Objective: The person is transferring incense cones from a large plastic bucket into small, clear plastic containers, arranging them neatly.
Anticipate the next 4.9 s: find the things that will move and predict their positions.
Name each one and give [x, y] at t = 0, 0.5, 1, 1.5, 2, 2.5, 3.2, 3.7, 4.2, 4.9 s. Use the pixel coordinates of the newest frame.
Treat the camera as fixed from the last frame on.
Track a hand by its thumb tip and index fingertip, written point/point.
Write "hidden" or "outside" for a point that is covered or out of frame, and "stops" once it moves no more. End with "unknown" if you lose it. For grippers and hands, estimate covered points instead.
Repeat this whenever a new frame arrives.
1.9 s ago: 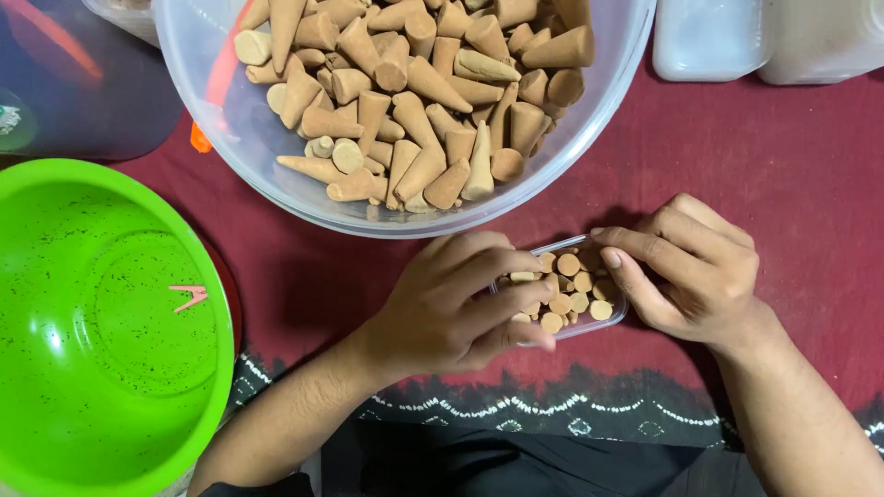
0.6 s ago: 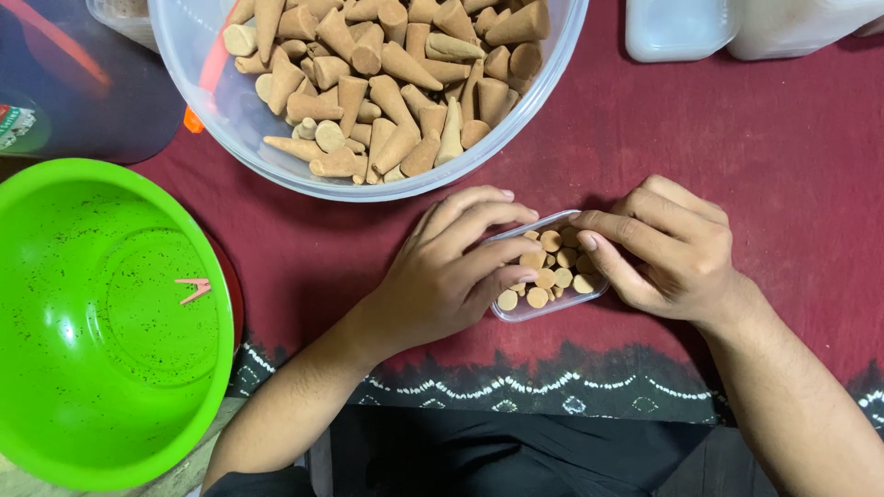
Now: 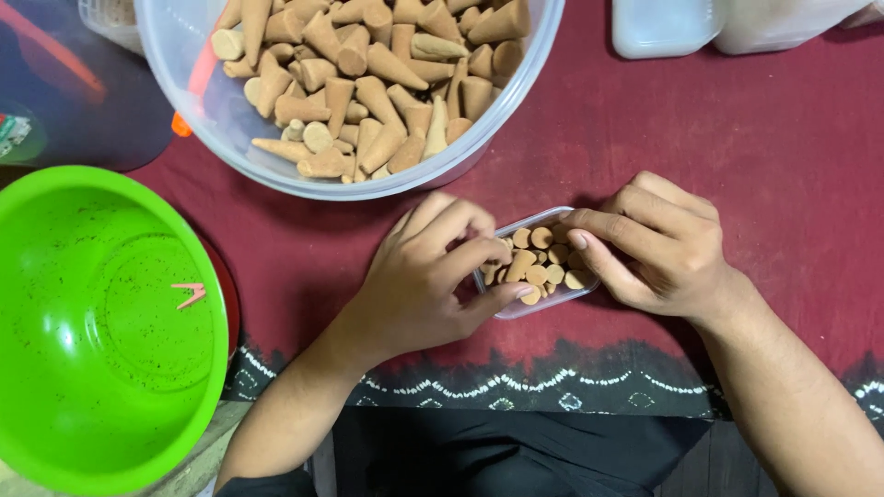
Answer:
small clear plastic container of incense cones: [537, 262] [533, 261] [529, 261] [525, 263] [521, 266] stops
small tan incense cone: [519, 265] [519, 265] [520, 251] [513, 261] [511, 260] [496, 266] [506, 260] [512, 255] stops
left hand: [530, 290]/[500, 265] [527, 261]/[496, 273] [499, 250]/[507, 235] [494, 263]/[497, 263] [472, 251]/[489, 242] [459, 248]/[483, 241] [463, 249]/[483, 243] [461, 251]/[481, 241] [471, 252]/[484, 246] [476, 254]/[482, 247]
right hand: [577, 226]/[569, 215] [566, 236]/[561, 219] [543, 259]/[554, 246] [534, 279]/[535, 257] [535, 278]/[525, 256] [564, 261]/[551, 220] [535, 248]/[527, 240] [525, 269]/[532, 228] [512, 274]/[524, 234] [521, 270]/[520, 252]

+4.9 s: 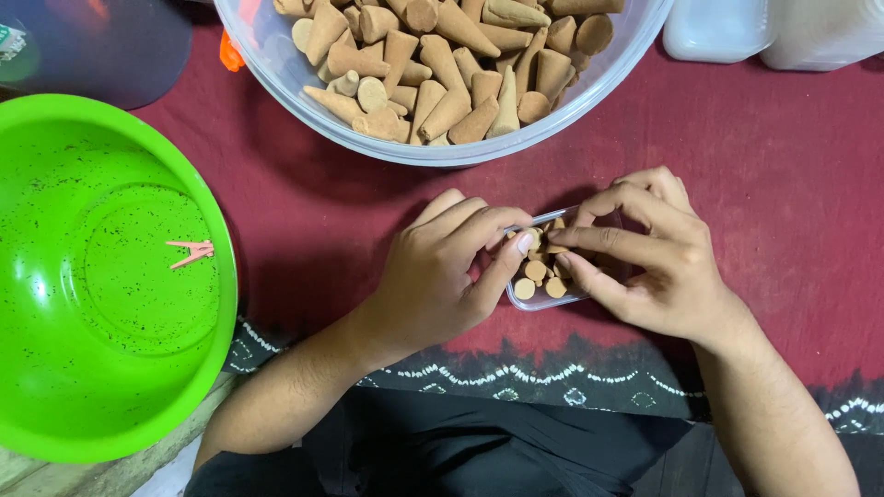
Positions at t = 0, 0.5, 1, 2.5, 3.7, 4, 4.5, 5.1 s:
small tan incense cone: [554, 237] [556, 243] [551, 244] [542, 248] [542, 252] [542, 253] [552, 251] [550, 248]
left hand: [525, 235]/[528, 229] [523, 235]/[529, 229] [520, 232]/[527, 227] [525, 233]/[524, 230] [522, 234]/[528, 223] [527, 237]/[526, 230] [533, 250]/[531, 241] [538, 249]/[528, 259]
right hand: [556, 258]/[557, 239] [585, 251]/[578, 224] [550, 250]/[557, 232] [545, 267]/[556, 247] [551, 262]/[544, 243] [573, 265]/[542, 254] [603, 214]/[604, 211] [566, 255]/[571, 245]

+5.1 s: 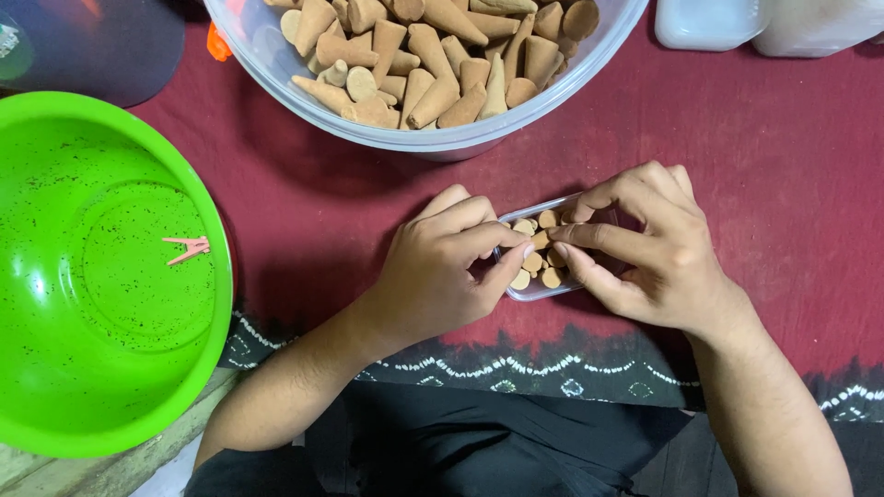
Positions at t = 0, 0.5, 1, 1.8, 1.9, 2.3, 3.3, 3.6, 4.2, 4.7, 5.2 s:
small tan incense cone: [541, 239] [537, 241] [535, 242] [542, 241] [542, 241] [546, 241] [637, 198] [630, 203] [567, 244] [548, 245] [546, 246]
left hand: [530, 241]/[520, 251] [513, 231]/[526, 222] [517, 232]/[523, 233] [533, 238]/[529, 235] [533, 234]/[528, 233] [532, 228]/[531, 231] [555, 321]/[539, 243] [558, 329]/[557, 230] [503, 277]/[556, 230] [504, 271]/[553, 234] [495, 236]/[536, 218]
right hand: [558, 246]/[563, 236] [557, 245]/[555, 231] [554, 247]/[551, 236] [552, 244]/[553, 231] [553, 243]/[551, 230] [543, 253]/[549, 224] [628, 201]/[641, 188] [615, 205]/[635, 192] [575, 262]/[578, 248] [558, 269]/[560, 256] [556, 268]/[562, 256]

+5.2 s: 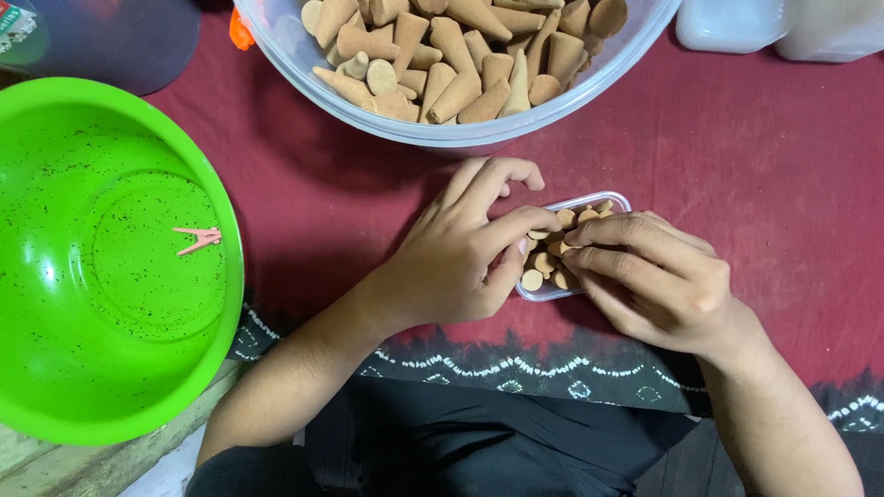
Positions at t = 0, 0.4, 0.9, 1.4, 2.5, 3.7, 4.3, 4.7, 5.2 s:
small clear plastic container of incense cones: [569, 246] [569, 246] [571, 250] [598, 249] [601, 257] [602, 246] [605, 240] [605, 238] [615, 237]
small tan incense cone: [562, 248] [639, 217] [658, 237] [660, 244] [667, 211] [613, 263] [605, 255] [602, 253] [602, 249]
left hand: [510, 236]/[553, 220] [529, 249]/[553, 236] [539, 238]/[542, 233] [578, 236]/[588, 224] [575, 239]/[579, 240] [581, 242]/[569, 245] [576, 233]/[566, 242] [571, 226]/[573, 232] [574, 223]/[588, 231]
right hand: [570, 271]/[577, 258] [655, 217]/[672, 219] [668, 240]/[683, 235] [666, 244]/[674, 244] [670, 211]/[684, 212] [615, 271]/[626, 281] [607, 269]/[613, 272] [605, 273]/[614, 266] [603, 266]/[606, 258]

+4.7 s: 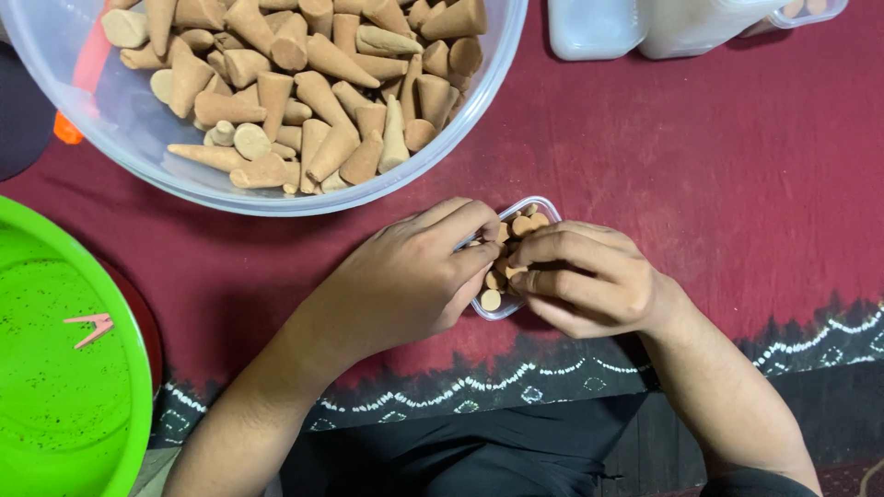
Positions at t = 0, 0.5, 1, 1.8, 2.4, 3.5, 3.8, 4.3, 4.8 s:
small clear plastic container of incense cones: [512, 257] [521, 256] [516, 258] [512, 261] [558, 272] [569, 282] [569, 282] [545, 266] [538, 265]
small tan incense cone: [512, 271] [510, 268] [504, 267] [558, 210] [558, 214] [568, 239] [562, 241] [603, 204] [589, 203]
left hand: [478, 251]/[481, 257] [479, 249]/[494, 254] [482, 243]/[495, 246] [470, 265]/[450, 255] [526, 321]/[533, 260] [512, 294]/[500, 259] [509, 284]/[497, 271] [497, 279]/[481, 267] [493, 278]/[495, 265]
right hand: [518, 289]/[526, 281] [514, 284]/[516, 276] [514, 290]/[512, 275] [571, 214]/[586, 211] [565, 220]/[576, 216] [574, 242]/[575, 243] [571, 250]/[571, 250] [612, 202]/[620, 204] [598, 205]/[604, 204]

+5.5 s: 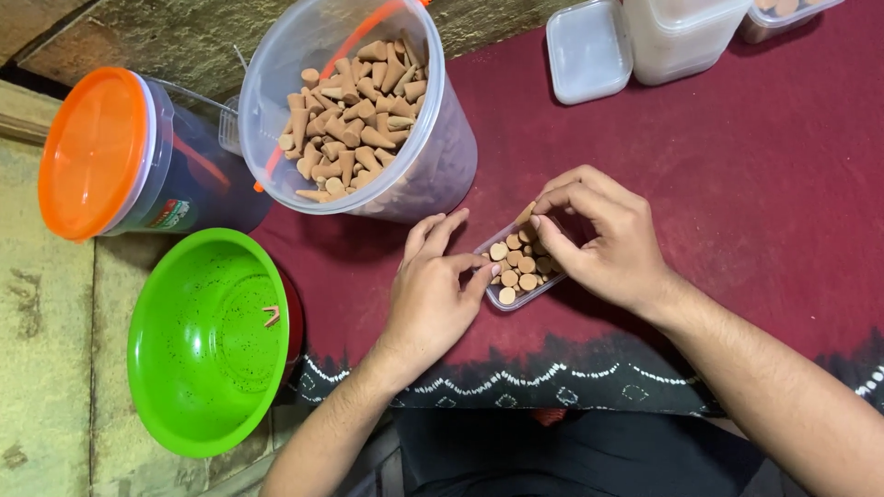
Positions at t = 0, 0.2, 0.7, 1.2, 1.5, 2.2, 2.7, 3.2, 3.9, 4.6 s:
small tan incense cone: [525, 214] [524, 215] [525, 214] [523, 216] [520, 263] [485, 277] [484, 274] stops
left hand: [493, 273]/[488, 267] [494, 273]/[488, 267] [515, 268]/[504, 268] [517, 265]/[502, 264] [515, 267]/[487, 251] [513, 264]/[512, 240] [517, 264]/[501, 244] [499, 236]/[501, 243] [489, 252]/[496, 247] [501, 271]/[503, 245]
right hand: [538, 214]/[534, 214] [536, 216]/[534, 216] [533, 217]/[532, 215] [530, 215]/[532, 215] [531, 272]/[531, 277] [493, 285]/[494, 289] [498, 289]/[492, 284] [495, 283]/[488, 279] [507, 279]/[501, 261] [532, 212]/[534, 197]

